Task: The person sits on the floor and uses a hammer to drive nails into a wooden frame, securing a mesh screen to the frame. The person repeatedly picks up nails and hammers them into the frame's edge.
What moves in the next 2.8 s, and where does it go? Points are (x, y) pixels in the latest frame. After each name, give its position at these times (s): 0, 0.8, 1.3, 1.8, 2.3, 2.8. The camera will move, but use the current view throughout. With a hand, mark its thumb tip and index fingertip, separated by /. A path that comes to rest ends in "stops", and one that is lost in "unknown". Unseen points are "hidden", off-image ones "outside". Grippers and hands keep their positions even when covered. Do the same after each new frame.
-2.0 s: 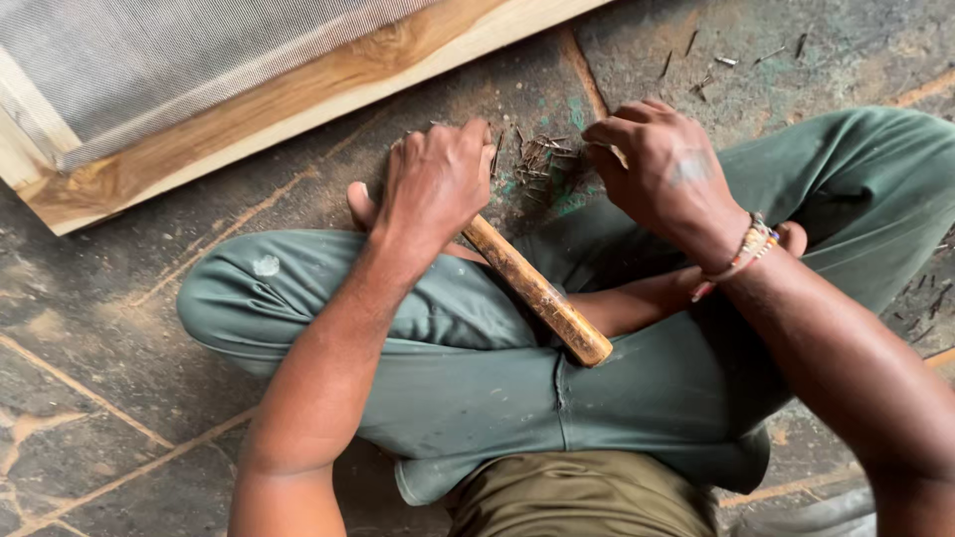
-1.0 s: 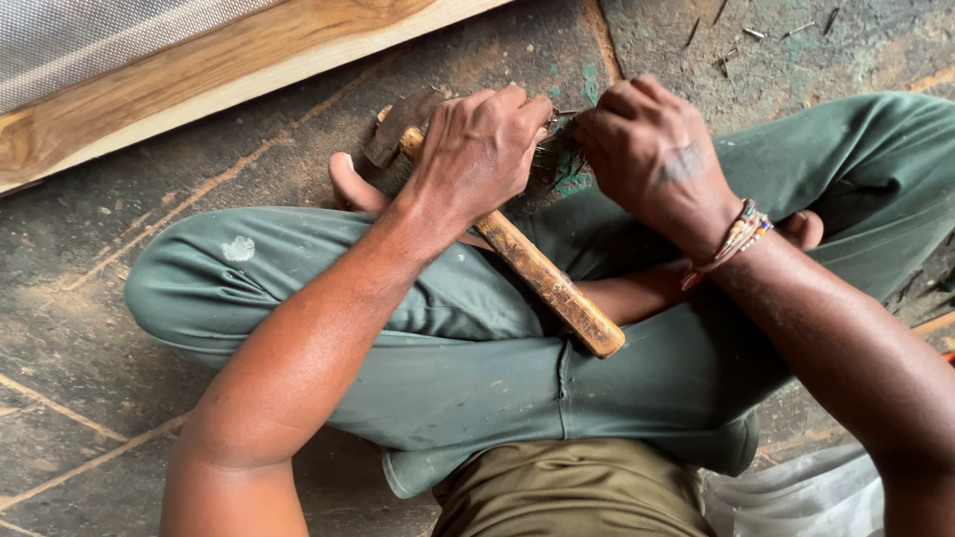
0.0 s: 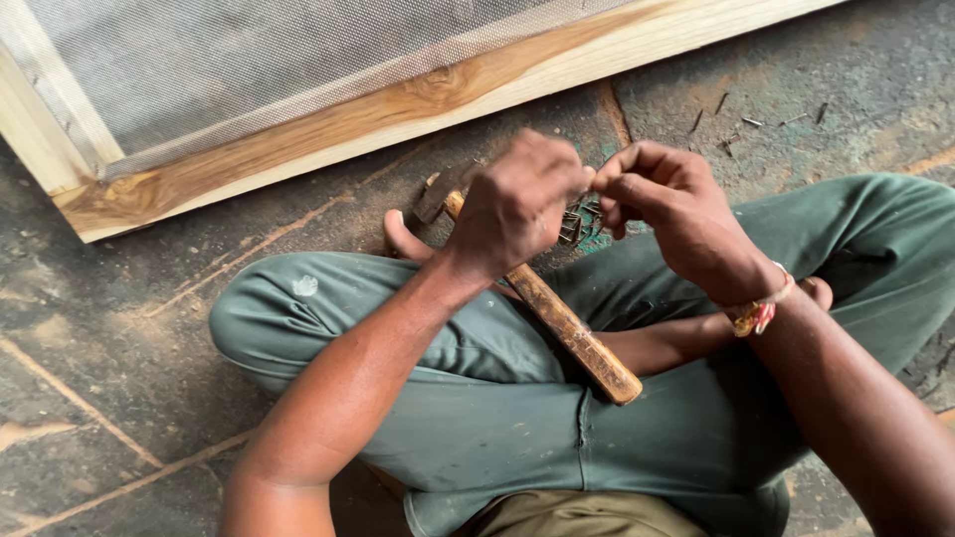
wooden-handled hammer: (527, 283) (562, 236) (696, 104) (688, 106) (679, 118) (624, 131)
small metal nail: (588, 185) hidden hidden hidden hidden (446, 22)
left hand: (568, 172)/(583, 171) (477, 11)/(457, 38) (474, 18)/(460, 34) (471, 13)/(469, 25) (476, 23)/(468, 12) (465, 26)/outside
right hand: (607, 176)/(603, 186) (561, 290)/(558, 244) (667, 189)/(685, 122) (656, 184)/(672, 122) (648, 190)/(666, 126) (603, 185)/(636, 104)

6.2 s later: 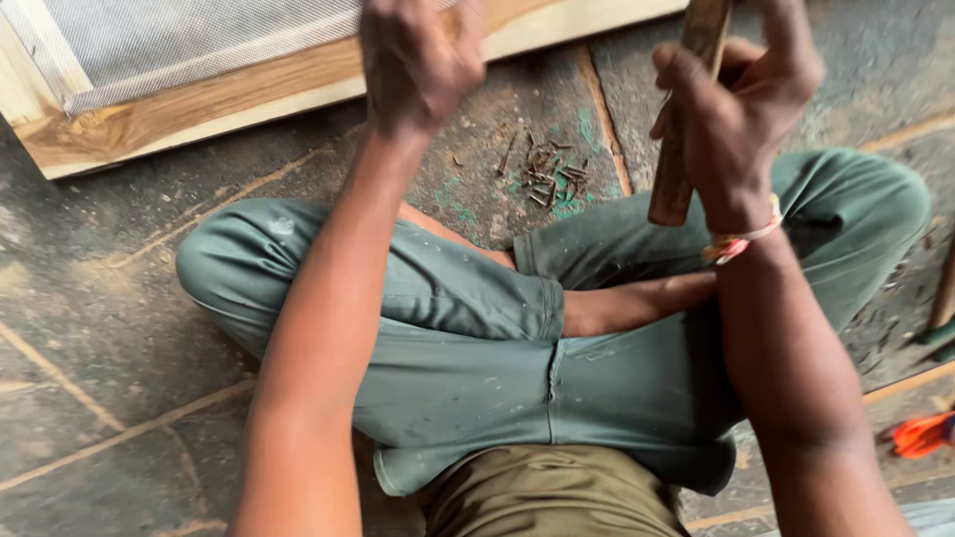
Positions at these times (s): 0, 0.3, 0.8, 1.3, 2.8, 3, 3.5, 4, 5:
wooden-handled hammer: (701, 52) (704, 94) (695, 109) (696, 101) (527, 98) (523, 95) (528, 97) (498, 84) (455, 83)
right hand: (674, 58)/outside (698, 48)/(693, 73) (688, 76)/(678, 87) (685, 62)/(684, 78) (525, 144)/(529, 50) (519, 142)/(523, 46) (521, 141)/(529, 55) (495, 135)/(495, 44) (464, 125)/(442, 56)

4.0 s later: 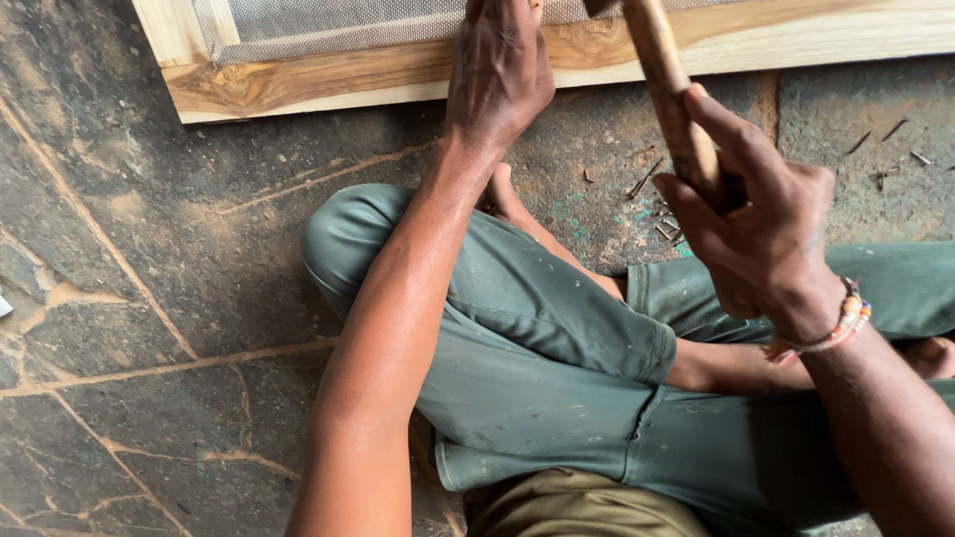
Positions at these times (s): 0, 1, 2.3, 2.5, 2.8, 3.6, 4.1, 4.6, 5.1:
wooden-handled hammer: (686, 134) (635, 122) (643, 115) (654, 143) (787, 249) (809, 279) (806, 291) stops
left hand: (527, 16)/outside (525, 14)/outside (299, 21)/outside unknown
right hand: (656, 181)/(701, 92) (624, 163)/(631, 92) (626, 156)/(646, 77) (644, 207)/(677, 124) (748, 300)/(813, 219) (777, 300)/(823, 236) (731, 192)/(738, 197) (690, 174)/(702, 171) (749, 127)/(719, 133)

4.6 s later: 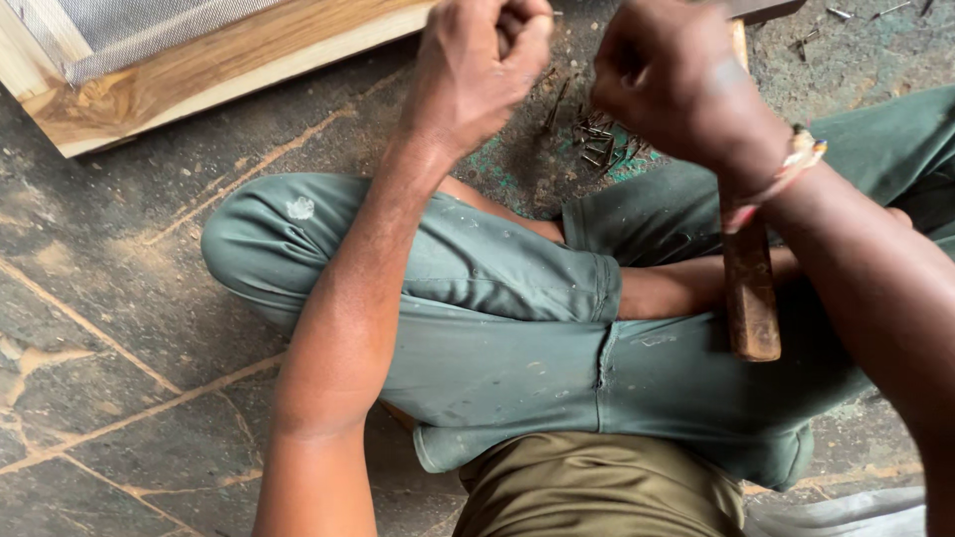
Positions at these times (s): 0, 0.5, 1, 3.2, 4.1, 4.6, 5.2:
wooden-handled hammer: (740, 176) (740, 176) (740, 176) (740, 176) (810, 162) (841, 164) (892, 167)
left hand: (538, 20)/(531, 31) (615, 56)/(616, 30) (544, 89)/(550, 93) (572, 83)/(576, 74) (599, 135)/(604, 137) (597, 153)/(601, 154) (606, 105)/(599, 103)
right hand: (601, 80)/(614, 74) (644, 8)/(613, 23) (662, 16)/(650, 26) (777, 156)/(829, 97) (815, 125)/(824, 120) unknown

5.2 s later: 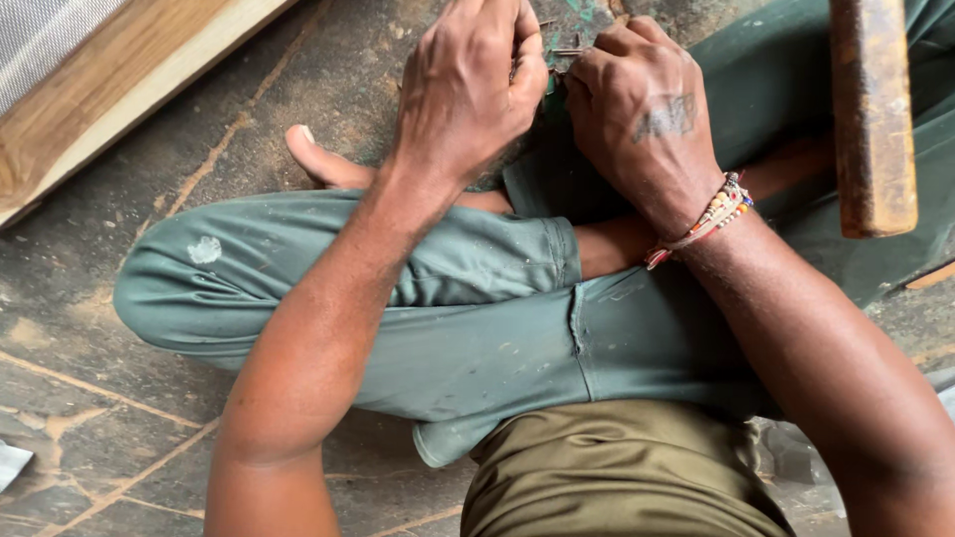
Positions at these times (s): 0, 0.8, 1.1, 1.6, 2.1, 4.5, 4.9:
left hand: (527, 33)/(517, 33) (578, 24)/(565, 21) (546, 45)/(541, 38) (518, 34)/(508, 39) (517, 75)/(513, 67) (523, 41)/(522, 44) (565, 21)/outside
right hand: (586, 85)/(590, 87) (610, 16)/outside (615, 20)/(604, 2) (562, 79)/(572, 60) (577, 56)/(580, 61) unknown

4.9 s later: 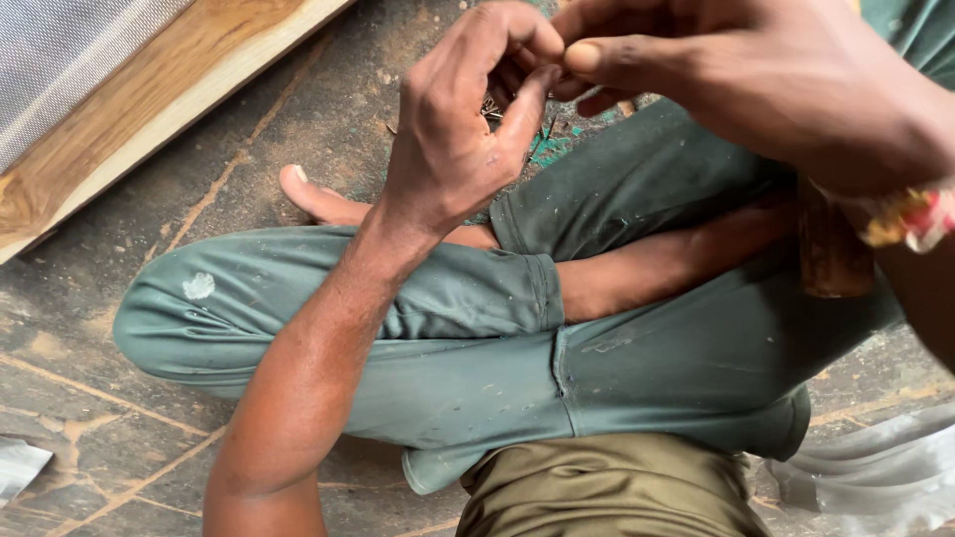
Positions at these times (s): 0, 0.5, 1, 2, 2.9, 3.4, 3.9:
wooden-handled hammer: (836, 104) (836, 104) (836, 104) (836, 104) (836, 104) (836, 104) (783, 110)
left hand: (541, 71)/(531, 53) (523, 61)/(509, 28) (511, 47)/(499, 23) (477, 28)/(458, 17) (488, 116)/(469, 112) (494, 103)/(479, 100) (439, 70)/(425, 62)
right hand: (600, 57)/(578, 49) (638, 46)/(619, 30) (647, 62)/(658, 33) (790, 103)/(801, 91) (619, 86)/(627, 51) (564, 91)/(557, 84) (579, 37)/(595, 36)

